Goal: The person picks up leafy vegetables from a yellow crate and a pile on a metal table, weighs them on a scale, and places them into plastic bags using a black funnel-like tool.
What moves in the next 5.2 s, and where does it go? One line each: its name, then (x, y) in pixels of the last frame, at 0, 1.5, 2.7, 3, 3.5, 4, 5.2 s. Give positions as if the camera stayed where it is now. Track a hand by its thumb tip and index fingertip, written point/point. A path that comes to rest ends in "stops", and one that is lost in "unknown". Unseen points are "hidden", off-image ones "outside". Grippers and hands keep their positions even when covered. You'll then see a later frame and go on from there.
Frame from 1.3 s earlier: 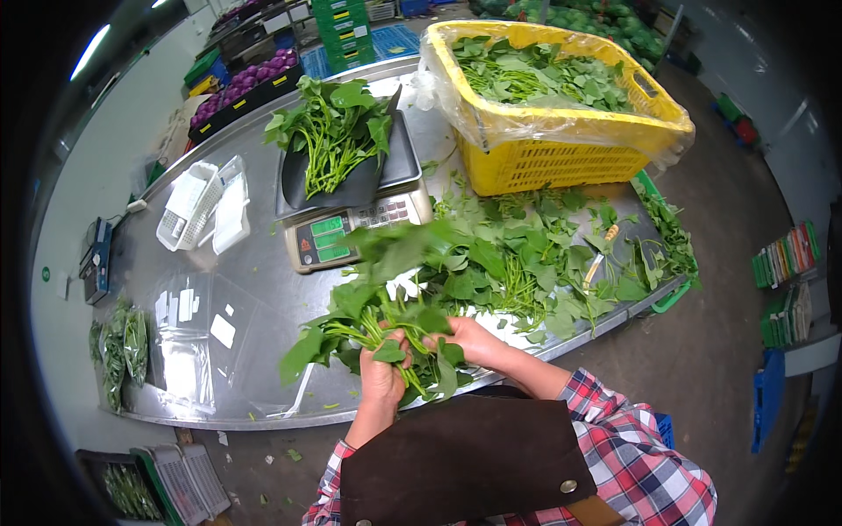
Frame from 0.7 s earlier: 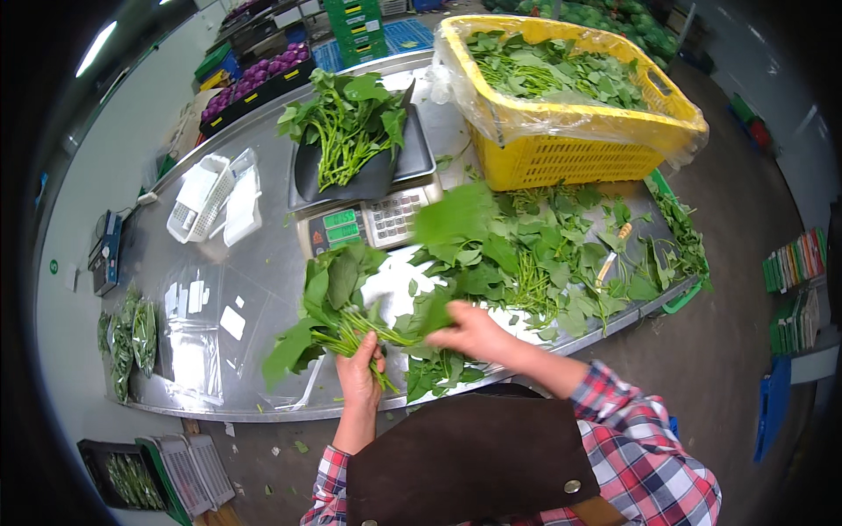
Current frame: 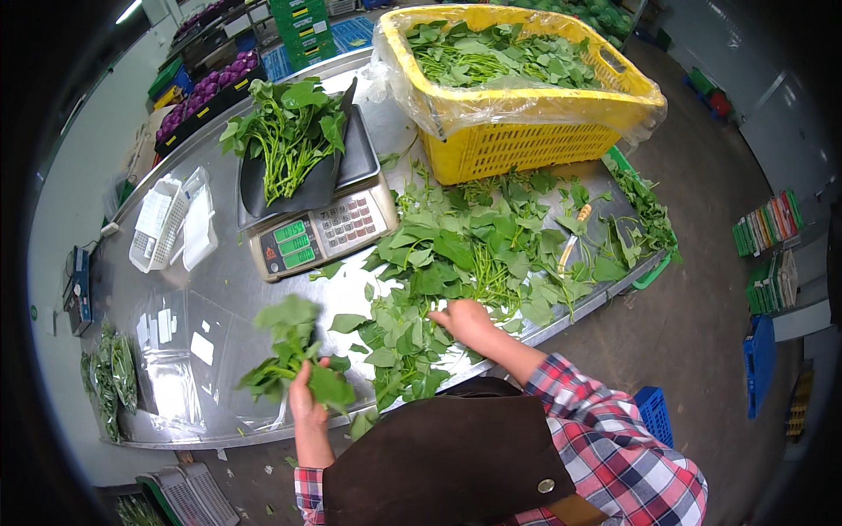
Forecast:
bunch of leafy green stems: (292, 355) (316, 329) (292, 331) (274, 327) (236, 101) (306, 116) (285, 137)
left hand: (308, 361)/(316, 359) (372, 351)/(368, 341) (347, 345)/(346, 345) (317, 340)/(319, 335) (261, 134)/(239, 144) (321, 145)/(295, 150) (345, 320)/(362, 318)
right hand: (435, 316)/(450, 319) (387, 351)/(390, 342) (387, 315)/(393, 316) (386, 317)/(396, 315) (429, 369)/(434, 347) (472, 296)/(486, 305) (380, 344)/(381, 353)

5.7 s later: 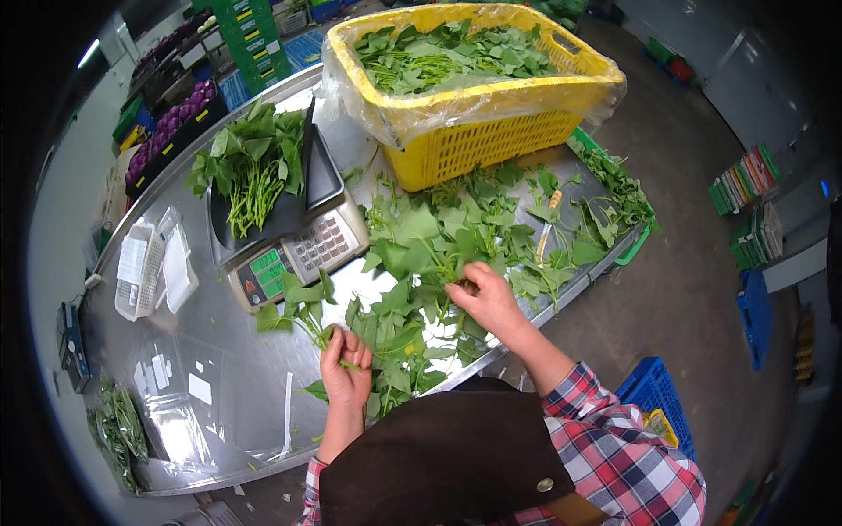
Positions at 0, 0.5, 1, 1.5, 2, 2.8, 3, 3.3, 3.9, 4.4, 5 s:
large bunch of leafy green stems: (305, 320) (356, 328) (340, 331) (387, 364) (262, 355) (349, 325) (345, 314) (346, 308) (347, 332) (316, 338) (369, 363)
left hand: (336, 333)/(340, 335) (373, 330)/(386, 328) (335, 343)/(349, 341) (375, 395)/(383, 392) (282, 371)/(278, 367) (366, 336)/(383, 336) (382, 329)/(390, 325) (381, 320)/(386, 317) (354, 342)/(366, 346) (336, 346)/(350, 353) (379, 391)/(386, 399)
right hand: (450, 285)/(461, 282) (406, 350)/(400, 338) (383, 335)/(381, 345) (447, 234)/(449, 232) (445, 307)/(460, 308) (461, 268)/(468, 276) (430, 282)/(438, 274) (375, 282)/(383, 282) (394, 307)/(387, 313) (378, 348)/(372, 351) (446, 289)/(457, 291)

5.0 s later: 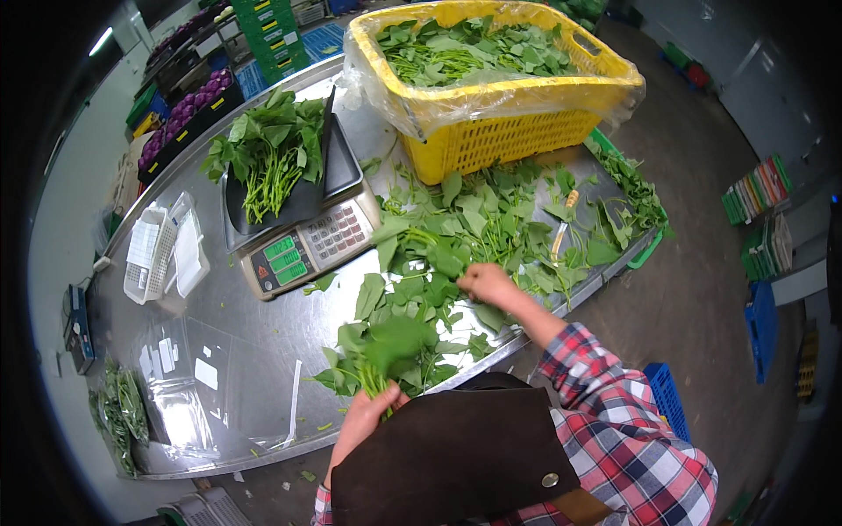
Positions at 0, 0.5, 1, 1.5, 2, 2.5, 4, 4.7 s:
large bunch of leafy green stems: (379, 355) (343, 341) (347, 330) (316, 341) (322, 349) (329, 359) (313, 351) (339, 372)
left hand: (388, 383)/(394, 391) (364, 338)/(372, 336) (359, 339)/(361, 341) (332, 342)/(337, 345) (404, 360)/(415, 364) (363, 370)/(367, 369) (358, 355)/(355, 351) (372, 381)/(387, 383)
right hand: (457, 284)/(468, 286) (430, 328)/(442, 326) (400, 357)/(398, 348) (439, 367)/(430, 350) (399, 418)/(386, 413) (492, 270)/(502, 276) (421, 316)/(420, 320) (453, 297)/(466, 301)

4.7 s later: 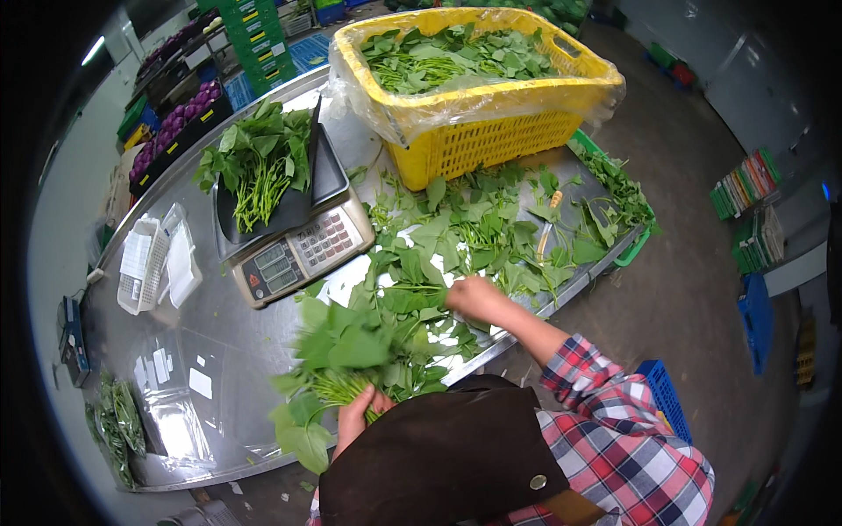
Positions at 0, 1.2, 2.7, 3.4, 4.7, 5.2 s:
large bunch of leafy green stems: (331, 375) (302, 350) (253, 371) (319, 361) (314, 358) (326, 337)
left hand: (365, 384)/(380, 385) (348, 345)/(352, 344) (295, 358)/(306, 362) (359, 345)/(359, 337) (363, 340)/(365, 336) (371, 334)/(371, 331)
right hand: (443, 300)/(457, 303) (458, 273)/(443, 279) (408, 379)/(413, 369) (440, 313)/(437, 300) (413, 294)/(420, 286) (390, 339)/(392, 335)

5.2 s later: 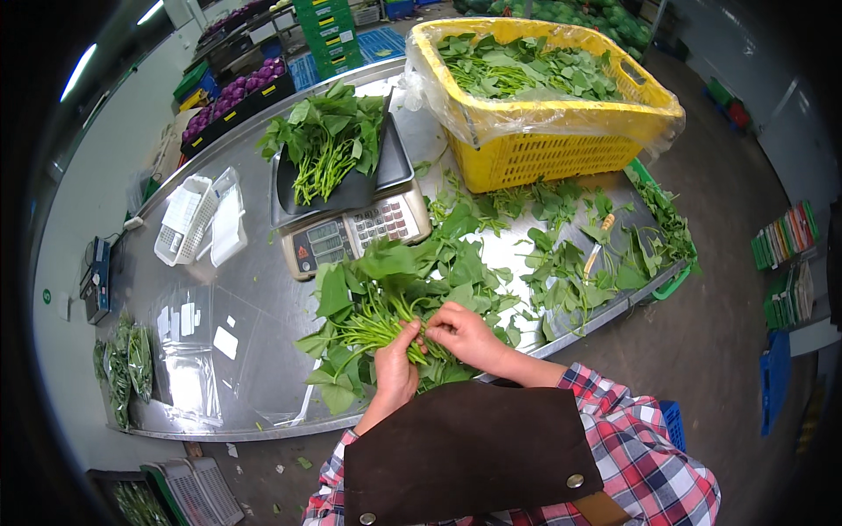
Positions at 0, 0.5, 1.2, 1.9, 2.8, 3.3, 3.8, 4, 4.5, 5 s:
large bunch of leafy green stems: (368, 318) (358, 312) (350, 298) (347, 295) (321, 135) stops
small bunch of leafy green sprigs: hidden hidden hidden hidden hidden (544, 253) (473, 273) (417, 280) (395, 276) (429, 306)
left hand: (413, 324)/(413, 321) (401, 325)/(407, 326) (372, 313)/(379, 314) (378, 317)/(386, 314) (330, 166)/(305, 173) (331, 247)/(327, 248) (429, 325)/(426, 319) (424, 298)/(430, 300) (397, 294)/(411, 287) (422, 317)/(443, 322)
right hand: (431, 330)/(433, 328) (436, 312)/(437, 295) (420, 356)/(405, 339) (424, 335)/(427, 330) (459, 350)/(459, 339) (541, 267)/(549, 275) (510, 326)/(510, 327) (477, 338)/(481, 335) (442, 304)/(438, 300) (442, 310)/(451, 321)

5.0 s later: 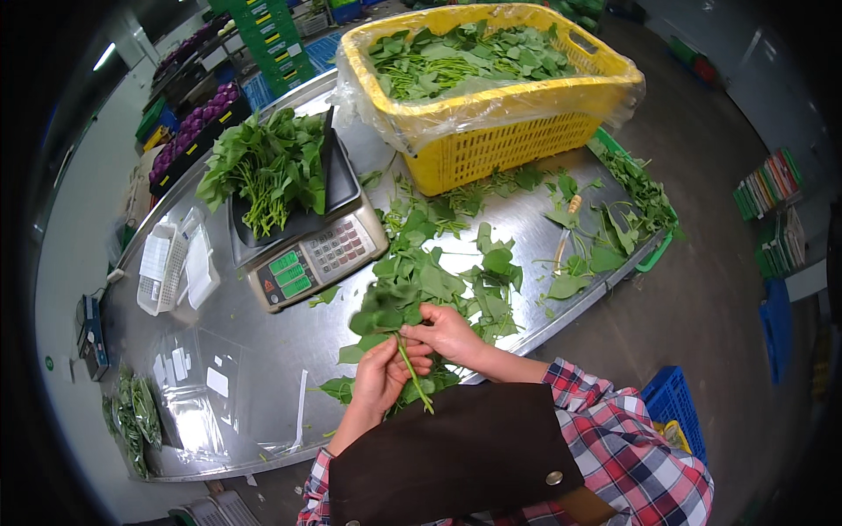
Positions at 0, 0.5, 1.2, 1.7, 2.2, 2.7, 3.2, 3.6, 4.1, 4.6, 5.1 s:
small bunch of leafy green sprigs: (392, 325) (399, 322) (334, 300) (369, 315) (373, 303) (387, 316) (333, 306) (343, 301) (341, 317) (347, 309) (221, 259)
left hand: (388, 335)/(410, 337) (398, 337)/(416, 347) (334, 312)/(347, 312) (387, 312)/(406, 312) (401, 308)/(407, 311) (417, 336)/(418, 339) (337, 311)/(347, 309) (347, 313)/(356, 311) (344, 311)/(353, 309) (357, 323)/(370, 318) (268, 277)/(262, 280)
right hand: (403, 329)/(415, 337) (403, 326)/(412, 338) (404, 379)/(398, 365) (492, 287)/(492, 282) (424, 376)/(411, 374) (412, 317)/(420, 318) (448, 340)/(447, 326) (397, 330)/(380, 330) (400, 329)/(396, 336) (393, 379)/(393, 376) (417, 381)/(420, 382)

